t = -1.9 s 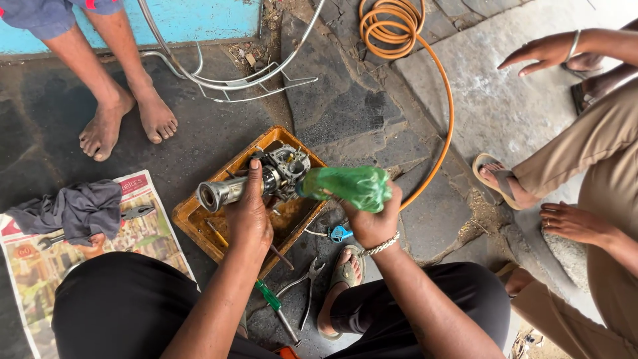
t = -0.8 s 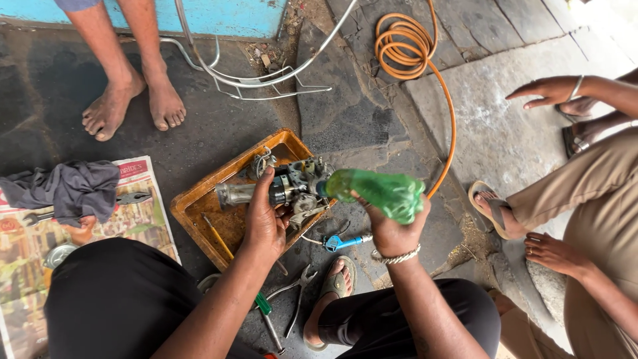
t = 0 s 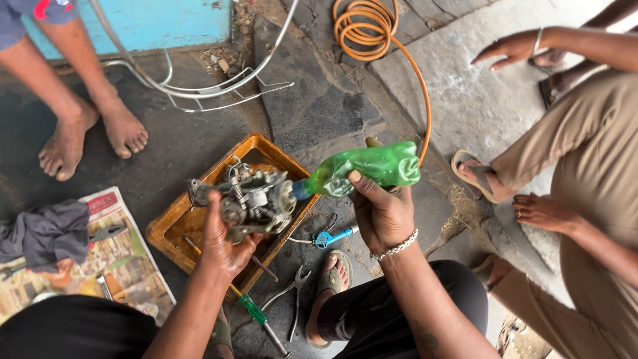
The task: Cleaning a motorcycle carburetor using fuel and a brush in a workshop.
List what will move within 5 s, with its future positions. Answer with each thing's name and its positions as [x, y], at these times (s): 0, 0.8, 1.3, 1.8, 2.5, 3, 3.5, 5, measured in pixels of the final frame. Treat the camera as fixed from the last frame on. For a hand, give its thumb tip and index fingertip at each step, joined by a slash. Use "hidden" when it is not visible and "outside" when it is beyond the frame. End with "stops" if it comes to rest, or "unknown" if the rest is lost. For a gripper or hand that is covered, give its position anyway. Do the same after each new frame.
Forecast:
metal carburetor: [252, 199] [253, 202] [253, 204] [247, 200] [247, 197] [248, 201] [242, 210] [253, 210]
green plastic bottle: [361, 170] [351, 212] [353, 205] [351, 220] [335, 220] [358, 209] [374, 202] [358, 227]
left hand: [215, 195]/[247, 192] [202, 206]/[256, 196] [196, 202]/[252, 189] [189, 202]/[252, 186] [189, 204]/[245, 190] [188, 207]/[251, 188] [181, 214]/[253, 187] [192, 212]/[256, 189]
right hand: [356, 174]/[375, 142] [332, 213]/[337, 192] [336, 213]/[344, 192] [326, 227]/[336, 204] [316, 219]/[324, 201] [333, 216]/[345, 199] [350, 217]/[366, 180] [332, 234]/[357, 223]

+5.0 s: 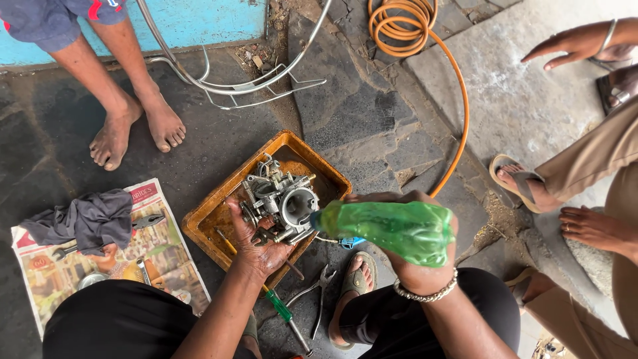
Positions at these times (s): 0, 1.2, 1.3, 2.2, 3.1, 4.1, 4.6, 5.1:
metal carburetor: [281, 203] [278, 186] [274, 189] [273, 175] [292, 205] [300, 192] [307, 179] [303, 173]
green plastic bottle: [386, 226] [354, 202] [356, 192] [351, 181] [349, 191] [353, 217] [363, 212] [380, 162]
left hand: [224, 202]/[284, 184] [256, 193]/[279, 199] [257, 192]/[277, 201] [284, 196]/[253, 174] [296, 226]/[286, 176] [306, 217]/[286, 165] [311, 205]/[284, 160] [290, 197]/[273, 152]
right hand: [359, 232]/[385, 222] [341, 204]/[354, 186] [337, 202]/[350, 183] [344, 187]/[356, 167] [334, 201]/[345, 181] [337, 215]/[352, 202] [350, 218]/[366, 205] [373, 167]/[388, 147]

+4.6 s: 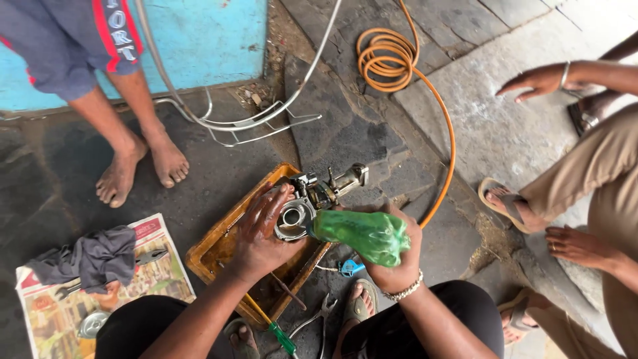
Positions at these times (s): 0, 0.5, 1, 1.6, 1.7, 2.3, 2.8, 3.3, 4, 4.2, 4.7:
metal carburetor: [307, 203] [303, 199] [312, 214] [334, 203] [334, 203] [341, 201] [343, 197] [346, 200] [338, 206] [337, 208] [327, 204]
green plastic bottle: [360, 232] [373, 186] [396, 206] [383, 239] [383, 239] [392, 225] [397, 229] [398, 220] [381, 222] [407, 208] [403, 204]
left hand: [312, 229]/[286, 187] [292, 221]/[275, 180] [322, 232]/[309, 192] [334, 238]/[327, 196] [336, 240]/[329, 196] [336, 233]/[334, 192] [342, 226]/[338, 188] [338, 230]/[347, 195] [338, 230]/[338, 187] [337, 231]/[336, 189] [328, 229]/[322, 183]
right hand: [348, 238]/[362, 226] [367, 191]/[380, 172] [392, 215]/[401, 185] [361, 240]/[367, 218] [363, 238]/[369, 215] [374, 228]/[383, 204] [379, 226]/[392, 203] [373, 222]/[384, 202] [368, 218]/[376, 198] [380, 206]/[387, 189] [382, 208]/[389, 190]

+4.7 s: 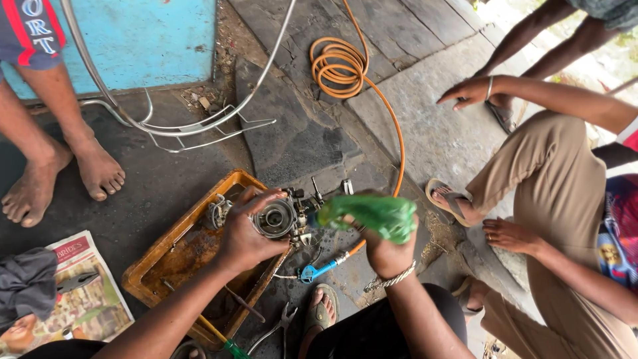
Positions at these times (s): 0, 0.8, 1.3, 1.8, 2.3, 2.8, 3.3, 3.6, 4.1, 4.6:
metal carburetor: [289, 215] [284, 205] [275, 209] [278, 217] [278, 215] [272, 214] [266, 215] [269, 212] [258, 210] [271, 217]
green plastic bottle: [366, 214] [330, 206] [334, 195] [334, 204] [330, 214] [328, 217] [331, 226] [333, 225] [336, 210] [340, 204]
left hand: [291, 242]/[283, 194] [270, 215]/[262, 200] [261, 205]/[277, 211] [270, 214]/[279, 217] [257, 211]/[283, 220] [248, 209]/[283, 221] [242, 201]/[272, 215] [247, 198]/[275, 213] [262, 204]/[242, 207] [254, 240]/[271, 195]
right hand: [346, 219]/[352, 201] [313, 212]/[318, 194] [320, 203]/[331, 178] [315, 211]/[322, 192] [310, 220]/[318, 202] [310, 225]/[315, 206] [318, 234]/[325, 218] [318, 233]/[327, 216] [320, 215]/[328, 196] [335, 209]/[351, 186]

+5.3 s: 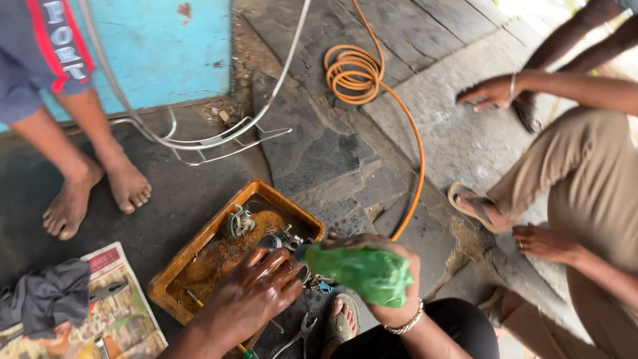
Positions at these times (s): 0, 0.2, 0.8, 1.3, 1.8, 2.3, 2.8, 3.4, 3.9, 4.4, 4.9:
metal carburetor: [288, 250] [290, 252] [295, 253] [295, 253] [285, 263] [275, 259] [273, 259] [249, 245] [253, 249] [266, 240] [262, 247]
green plastic bottle: [357, 269] [357, 270] [366, 267] [365, 265] [372, 227] [372, 232] [373, 228] [401, 245] [400, 246] [387, 206] [337, 241]
left hand: [271, 292]/[296, 282] [280, 300]/[291, 287] [280, 300]/[289, 291] [281, 295]/[289, 287] [247, 283]/[265, 280] [246, 284]/[238, 273] [244, 281]/[234, 270] [228, 273]/[208, 232] [226, 273]/[224, 229] [252, 271]/[250, 222] [258, 277]/[255, 224]
right hand: [342, 271]/[350, 244] [342, 280]/[347, 249] [351, 274]/[358, 245] [346, 269]/[354, 243] [363, 235]/[373, 209] [352, 242]/[369, 214] [349, 238]/[361, 218] [377, 250]/[392, 223] [374, 255]/[382, 227] [373, 213]/[385, 194] [317, 254]/[326, 227]

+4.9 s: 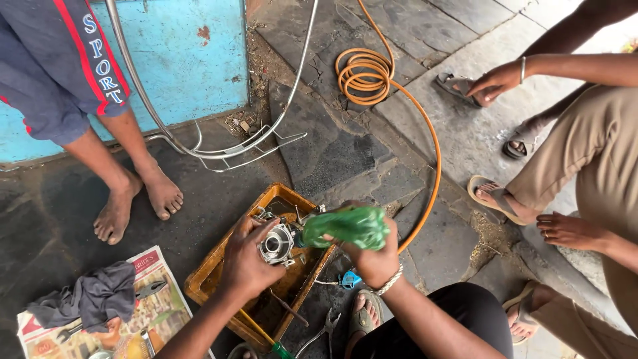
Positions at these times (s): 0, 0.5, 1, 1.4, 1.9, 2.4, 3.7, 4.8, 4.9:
metal carburetor: [280, 241] [280, 245] [282, 247] [287, 246] [296, 244] [292, 240] [275, 240] [279, 230] [281, 234]
green plastic bottle: [345, 228] [336, 222] [338, 219] [332, 233] [342, 223] [333, 234] [359, 202] [350, 332] [363, 316]
left hand: [279, 269]/[273, 220] [285, 269]/[276, 208] [289, 270]/[279, 210] [293, 266]/[276, 213] [286, 242]/[289, 247] [282, 235]/[289, 241] [267, 232]/[281, 252] [276, 268]/[280, 251] [278, 275]/[281, 261]
right hand: [327, 241]/[334, 216] [317, 234]/[324, 215] [320, 236]/[326, 204] [317, 241]/[323, 217] [330, 233]/[336, 209] [319, 242]/[324, 220] [357, 199]/[361, 193] [351, 321]/[359, 317] [374, 313]/[380, 312]

